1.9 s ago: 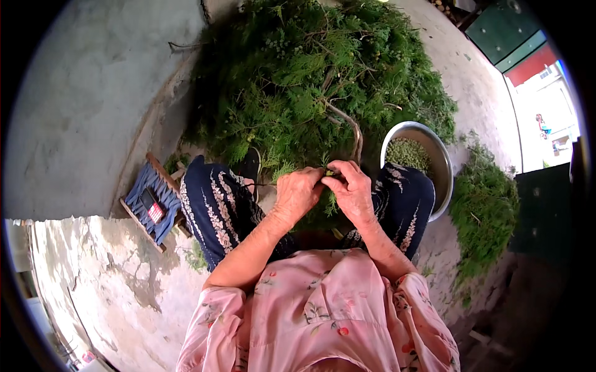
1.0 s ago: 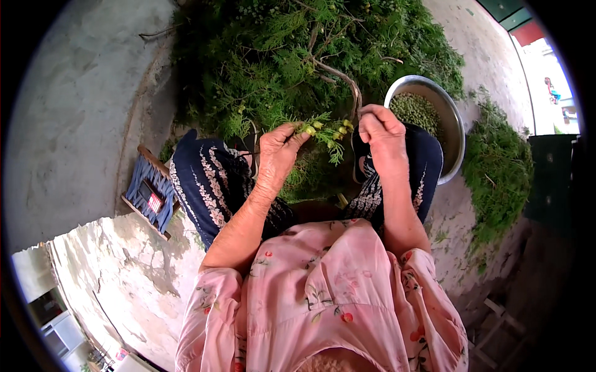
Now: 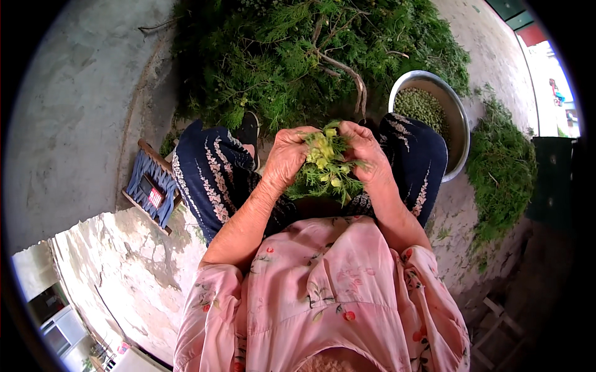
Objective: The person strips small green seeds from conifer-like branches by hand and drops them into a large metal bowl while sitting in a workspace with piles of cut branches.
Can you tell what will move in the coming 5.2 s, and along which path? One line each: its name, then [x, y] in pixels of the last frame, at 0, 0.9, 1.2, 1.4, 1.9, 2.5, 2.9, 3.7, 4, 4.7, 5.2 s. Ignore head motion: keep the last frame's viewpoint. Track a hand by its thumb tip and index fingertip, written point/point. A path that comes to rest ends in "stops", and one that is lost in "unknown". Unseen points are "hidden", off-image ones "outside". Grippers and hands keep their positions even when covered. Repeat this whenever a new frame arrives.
small conifer sprig with seed clusters: [326, 160] [331, 162] [332, 166] [327, 169] [315, 143] [321, 144] [316, 148] [309, 143] [310, 141] [312, 143] [310, 137]
handful of green seeds: hidden hidden hidden hidden hidden hidden hidden [361, 121] [351, 125] [333, 133] [333, 131]
left hand: [325, 150]/[330, 139] [321, 146]/[320, 143] [315, 150]/[316, 148] [325, 148]/[324, 147] [310, 131]/[308, 124] [317, 139]/[312, 122] [319, 138]/[312, 128] [313, 128]/[302, 122] [312, 126]/[304, 119] [320, 136]/[319, 129] [307, 130]/[311, 130]
right hand: [339, 126]/[331, 129] [332, 136]/[332, 127] [318, 146]/[320, 134] [339, 124]/[335, 130] [354, 120]/[351, 114] [335, 132]/[339, 121] [335, 132]/[332, 123] [362, 116]/[359, 110] [330, 132]/[332, 130] [334, 131]/[331, 128] [357, 108]/[355, 107]

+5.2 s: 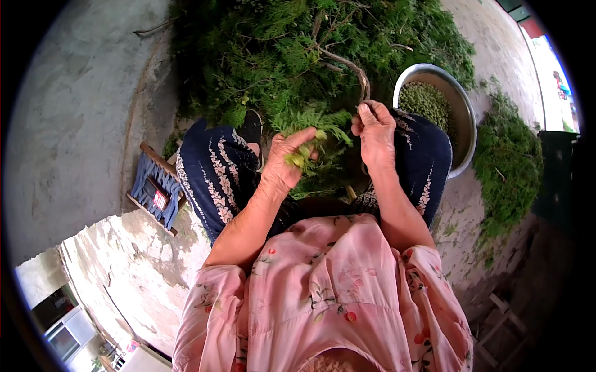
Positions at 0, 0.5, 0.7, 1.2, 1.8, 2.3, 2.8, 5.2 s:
small conifer sprig with seed clusters: [309, 138] [296, 133] [295, 136] [295, 130] [308, 139] [312, 146] [312, 142] [307, 125]
handful of green seeds: [333, 131] [333, 129] [319, 128] [413, 108] hidden hidden hidden hidden
handful of green seeds: hidden hidden hidden hidden [335, 133] [348, 119] hidden hidden
left hand: [306, 130]/[311, 130] [299, 125]/[308, 123] [299, 128]/[308, 129] [294, 127]/[302, 124] [317, 131]/[309, 114] [321, 136]/[313, 119] [325, 136]/[312, 110] [316, 133]/[306, 110]
right hand: [357, 106]/[355, 105] [321, 132]/[321, 119] [320, 130]/[317, 123] [417, 100]/[410, 94] [341, 133]/[331, 123] [349, 118]/[345, 113] [329, 131]/[328, 130] [342, 132]/[332, 118]

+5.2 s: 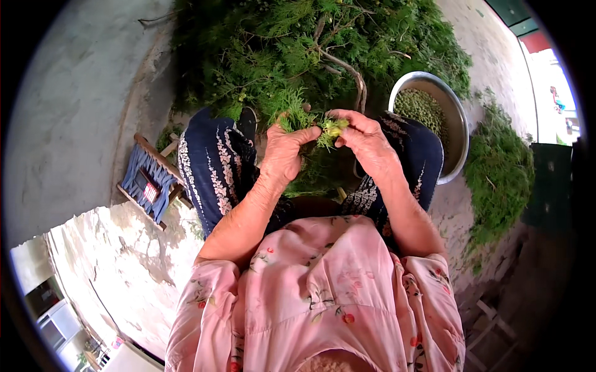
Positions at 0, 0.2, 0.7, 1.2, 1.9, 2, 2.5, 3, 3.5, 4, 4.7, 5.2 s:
small conifer sprig with seed clusters: [307, 122] [307, 124] [322, 133] [316, 138] [315, 139] [315, 139] [316, 139] [310, 138] [315, 139] [313, 138] [308, 137] [313, 142]
left hand: [317, 129]/[308, 107] [317, 130]/[310, 115] [324, 143]/[323, 133] [319, 138]/[315, 130] [317, 138]/[317, 137] [317, 139]/[318, 139] [317, 138]/[314, 139] [313, 131]/[309, 136] [318, 136]/[317, 132] [321, 129]/[313, 116] [317, 127]/[314, 123] [325, 136]/[326, 133]
right hand: [342, 130]/[333, 116] [338, 128]/[329, 117] [340, 121]/[335, 124] [338, 122]/[332, 127] [336, 126]/[330, 130] [337, 127]/[328, 128] [341, 125]/[335, 130] [328, 131]/[323, 125] [337, 126]/[332, 130] [337, 126]/[337, 128] [354, 118]/[347, 121] [326, 131]/[325, 128]

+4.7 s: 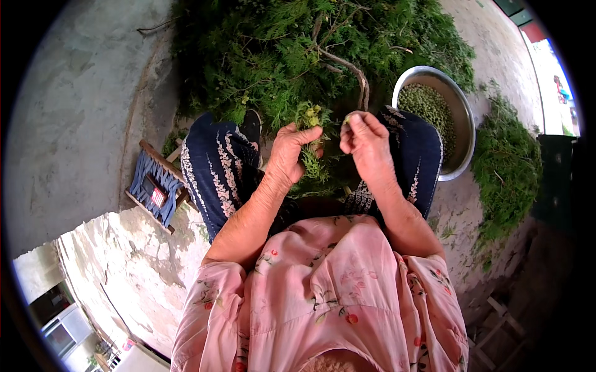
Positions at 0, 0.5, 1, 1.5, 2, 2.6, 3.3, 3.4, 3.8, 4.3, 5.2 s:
small conifer sprig with seed clusters: [310, 138] [315, 143] [319, 145] [319, 143] [314, 151] [319, 153] [323, 154] [315, 148] [298, 139] [299, 137] hidden
handful of green seeds: [347, 121] hidden hidden hidden [345, 125] [350, 127] [355, 129] [360, 125] [439, 107] hidden hidden
left hand: [318, 127]/[315, 123] [327, 137]/[327, 133] [332, 141]/[331, 141] [329, 135]/[331, 134] [328, 138]/[328, 139] [331, 145]/[330, 141] [332, 144]/[332, 141] [326, 137]/[326, 136] [298, 113]/[302, 116] [257, 96]/[270, 96] [267, 102]/[271, 94]
right hand: [355, 116]/[348, 120] [328, 131]/[327, 128] [344, 125]/[341, 126] [336, 128]/[333, 121] [352, 121]/[344, 122] [336, 125]/[334, 129] [356, 114]/[348, 123] [367, 110]/[358, 116] [460, 102]/[446, 101] [370, 142]/[367, 115] [519, 172]/[516, 169]

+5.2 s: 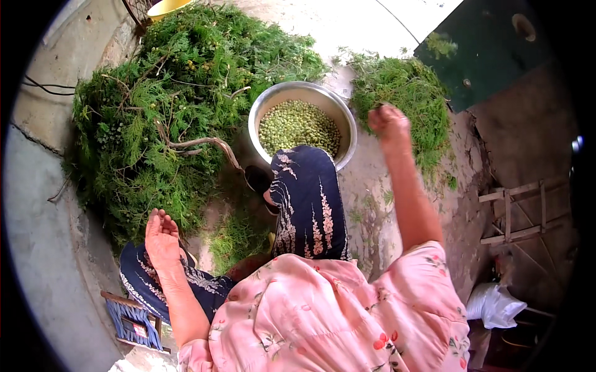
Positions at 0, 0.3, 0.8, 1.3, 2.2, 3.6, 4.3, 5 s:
forked woody branch: hidden hidden hidden [141, 83] [120, 106] [133, 85] [120, 129] [146, 149]
broad leafy conifer frond: hidden hidden hidden hidden [136, 65] [138, 32] [90, 81] [115, 102]
left hand: [153, 217]/[154, 209] [115, 199]/[116, 192] [84, 209]/[86, 208] [87, 200]/[88, 195] [130, 165]/[135, 166] [156, 156]/[154, 157] [144, 165]/[152, 169] [135, 159]/[124, 141]
right hand: [382, 104]/[380, 103] [272, 131]/[269, 129] [215, 186]/[214, 187] [173, 131]/[173, 128] [170, 161]/[172, 166] [150, 41]/[150, 43] [119, 82]/[120, 84] [152, 107]/[149, 108]

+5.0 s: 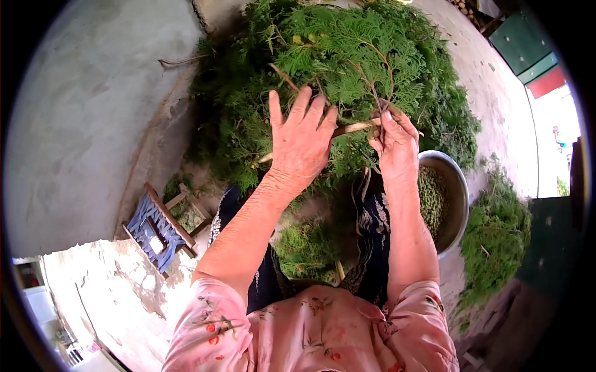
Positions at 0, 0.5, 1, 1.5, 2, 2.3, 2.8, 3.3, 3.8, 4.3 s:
forked woody branch: [337, 131] [315, 156] [328, 140] [360, 171] [390, 186] [363, 173] [437, 225] hidden hidden hidden
broad leafy conifer frond: [349, 56] [365, 65] [299, 99] [311, 116] [316, 127] [346, 119] [326, 115] [330, 106] [374, 129] [336, 126]
left hand: [323, 134]/[329, 108] [321, 124]/[330, 110] [322, 124]/[318, 127] [312, 113]/[312, 133] [346, 137]/[352, 140] [354, 145]/[355, 144] [335, 135]/[329, 128] [343, 157]/[344, 137] [355, 160]/[344, 145] [319, 113]/[320, 118]
right hand: [389, 111]/[380, 104] [377, 119]/[373, 109] [363, 137]/[350, 136] [396, 205]/[391, 205] [408, 237]/[412, 225] [390, 240]/[395, 226] [483, 256]/[472, 249] [413, 174]/[410, 158] [371, 160]/[367, 142] [398, 146]/[396, 139]

